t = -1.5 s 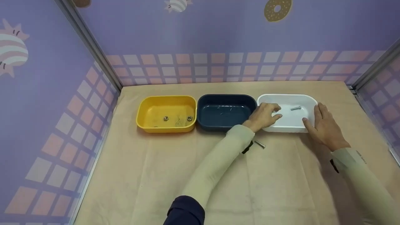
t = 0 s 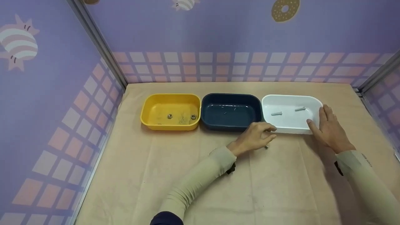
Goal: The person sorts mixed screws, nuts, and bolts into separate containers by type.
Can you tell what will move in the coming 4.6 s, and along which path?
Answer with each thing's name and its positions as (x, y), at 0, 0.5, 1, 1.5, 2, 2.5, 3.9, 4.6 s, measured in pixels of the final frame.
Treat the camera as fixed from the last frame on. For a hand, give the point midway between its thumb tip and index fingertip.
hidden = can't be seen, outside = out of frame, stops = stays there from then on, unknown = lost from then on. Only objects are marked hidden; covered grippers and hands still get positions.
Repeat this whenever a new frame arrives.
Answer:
silver bolt: (265, 146) (264, 146) (263, 145) (263, 148) (264, 147) (269, 143) (290, 116) (285, 106)
left hand: (273, 131) (267, 139) (262, 142) (261, 144) (262, 144) (266, 140) (287, 114) (282, 104)

